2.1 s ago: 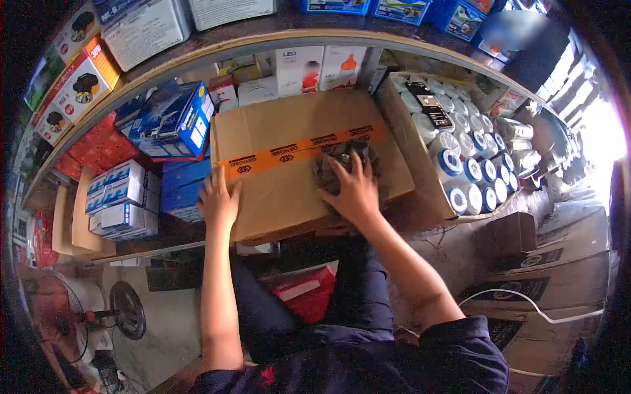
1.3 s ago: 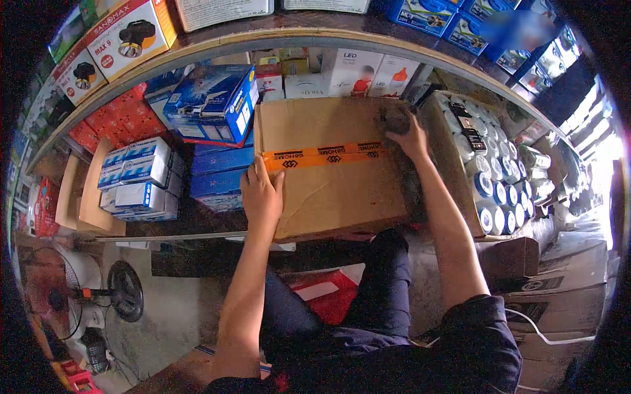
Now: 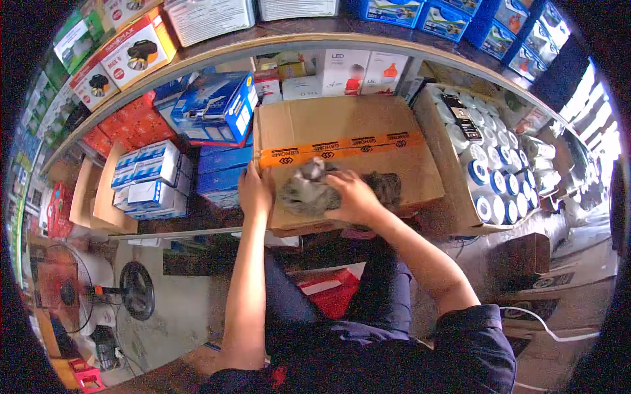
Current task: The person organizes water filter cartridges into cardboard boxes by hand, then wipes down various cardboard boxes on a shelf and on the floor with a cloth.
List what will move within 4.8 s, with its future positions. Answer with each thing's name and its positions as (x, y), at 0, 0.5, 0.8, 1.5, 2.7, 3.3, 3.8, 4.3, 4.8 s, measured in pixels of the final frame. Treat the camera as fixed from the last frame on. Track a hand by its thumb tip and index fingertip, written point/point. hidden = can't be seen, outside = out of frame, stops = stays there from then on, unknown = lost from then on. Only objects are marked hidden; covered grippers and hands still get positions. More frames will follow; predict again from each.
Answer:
gray cleaning cloth: (317, 190) (405, 161) (396, 134) (273, 140) (415, 161) (366, 117) (281, 141) (299, 189) (344, 189)
left hand: (267, 169)/(253, 163) (267, 170)/(252, 161) (267, 170)/(251, 162) (261, 171)/(254, 164) (264, 169)/(252, 160) (266, 177)/(252, 163) stops
right hand: (330, 212)/(328, 177) (404, 177)/(423, 147) (397, 147)/(407, 123) (277, 154)/(278, 123) (416, 183)/(431, 156) (362, 126)/(373, 109) (285, 161)/(285, 130) (305, 217)/(297, 183) (387, 225)/(393, 195)

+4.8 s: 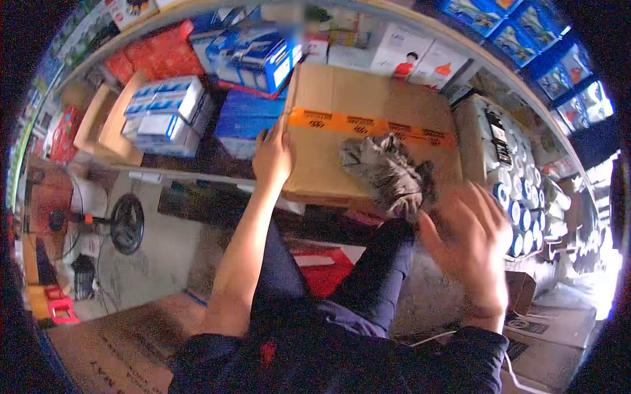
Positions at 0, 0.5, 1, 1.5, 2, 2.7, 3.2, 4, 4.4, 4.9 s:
gray cleaning cloth: (390, 171) (390, 171) (390, 171) (321, 153) (423, 161) (402, 103) (318, 109) (440, 167) (436, 126) (334, 84)
left hand: (288, 135)/(283, 117) (287, 136)/(282, 119) (285, 136)/(279, 118) (287, 138)/(282, 120) (289, 136)/(282, 119) (294, 137)/(281, 118) (287, 138)/(280, 122) (284, 137)/(275, 127) stops
right hand: (422, 222)/(441, 194) (446, 365)/(482, 328) (432, 266)/(441, 263) (312, 171)/(311, 137) (417, 181)/(429, 157) (394, 107)/(409, 96) (316, 124)/(318, 97) (436, 188)/(451, 168) (429, 135)/(443, 119) (319, 92)/(326, 70)

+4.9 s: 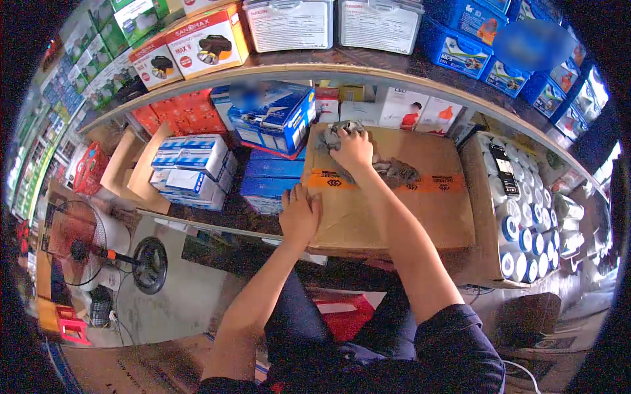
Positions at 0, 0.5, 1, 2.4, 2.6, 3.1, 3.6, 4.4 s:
gray cleaning cloth: (347, 143) (349, 204) (444, 213) (335, 186) (339, 212) (444, 213) (442, 169) (325, 176)
left hand: (315, 199)/(298, 187) (313, 195)/(303, 188) (317, 199)/(298, 186) (305, 197)/(297, 188) (304, 197)/(297, 190) (311, 202)/(298, 190) (311, 202)/(298, 189) (303, 205)/(298, 196)
right hand: (334, 152)/(339, 130) (341, 229)/(342, 203) (444, 229)/(458, 208) (336, 201)/(334, 175) (336, 235)/(331, 206) (449, 229)/(460, 207) (441, 174)/(454, 158) (327, 182)/(329, 156)

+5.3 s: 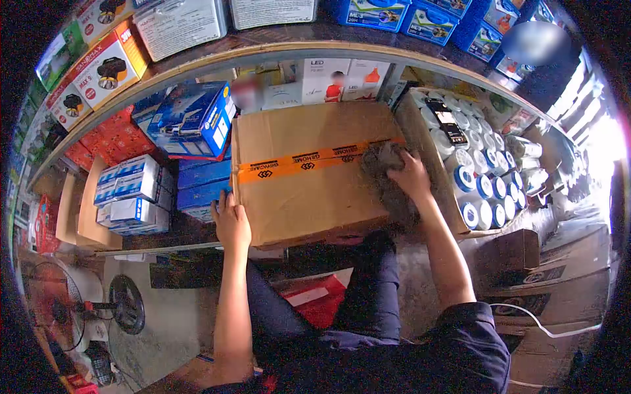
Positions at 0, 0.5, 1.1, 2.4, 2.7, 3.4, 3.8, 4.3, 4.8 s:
gray cleaning cloth: (387, 169) (318, 121) (268, 198) (351, 126) (279, 141) (281, 211) (388, 180) (396, 157) (323, 128)
left hand: (236, 207)/(231, 194) (242, 203)/(233, 192) (240, 204)/(229, 192) (357, 132)/(349, 110) (275, 144)/(270, 120) (270, 226)/(266, 193) (384, 197)/(385, 166) (396, 160)/(393, 135) (320, 128)/(310, 104)
right hand: (387, 172)/(397, 150) (308, 126)/(324, 108) (266, 208)/(273, 175) (395, 183)/(410, 171) (397, 181)/(406, 173) (404, 176)/(406, 175) (422, 183)/(420, 176) (427, 182)/(423, 176) (418, 180)/(416, 177)

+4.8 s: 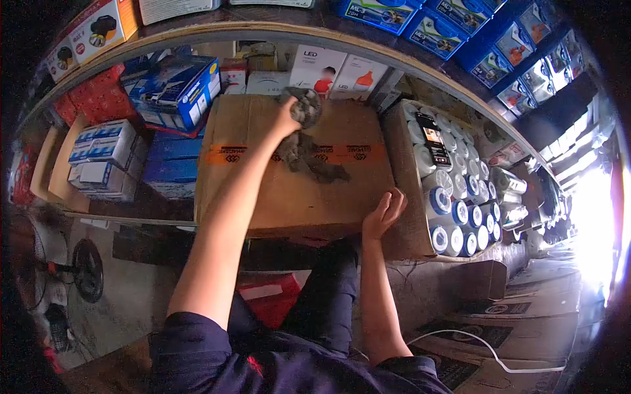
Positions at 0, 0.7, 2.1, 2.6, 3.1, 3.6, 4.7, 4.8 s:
gray cleaning cloth: (304, 123) (236, 170) (282, 122) (250, 231) (295, 281) (329, 266) (314, 205) (314, 200)
left hand: (301, 122)/(296, 96) (221, 182)/(216, 151) (275, 123)/(267, 96) (243, 249)/(230, 212) (291, 319)/(284, 281) (266, 291)/(247, 257) (224, 228)/(210, 195) (226, 225)/(215, 192)
right hand: (391, 193)/(389, 190) (385, 192)/(387, 190) (379, 191)/(384, 185) (374, 216)/(391, 208) (286, 317)/(318, 269) (323, 299)/(357, 256) (319, 226)/(334, 189) (322, 218)/(331, 189)

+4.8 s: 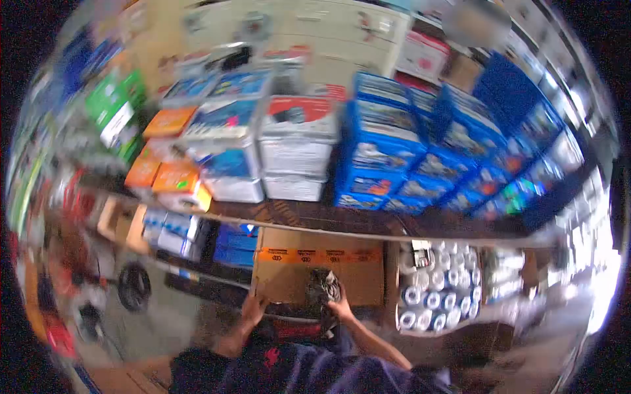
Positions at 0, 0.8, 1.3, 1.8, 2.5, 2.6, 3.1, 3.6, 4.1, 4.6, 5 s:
gray cleaning cloth: (323, 291) (433, 373) outside outside (516, 389) (524, 378) (532, 379) hidden hidden hidden hidden
left hand: (271, 300)/(266, 282) (389, 349)/(404, 345) (414, 347)/(418, 345) (418, 344)/(418, 337) (467, 361)/(469, 356) (482, 361)/(485, 355) (527, 375)/(522, 379) unknown
right hand: (325, 303)/(337, 283) (430, 389)/(448, 368) outside outside outside/(518, 393) (512, 385)/(528, 381) (528, 383)/(535, 385) unknown

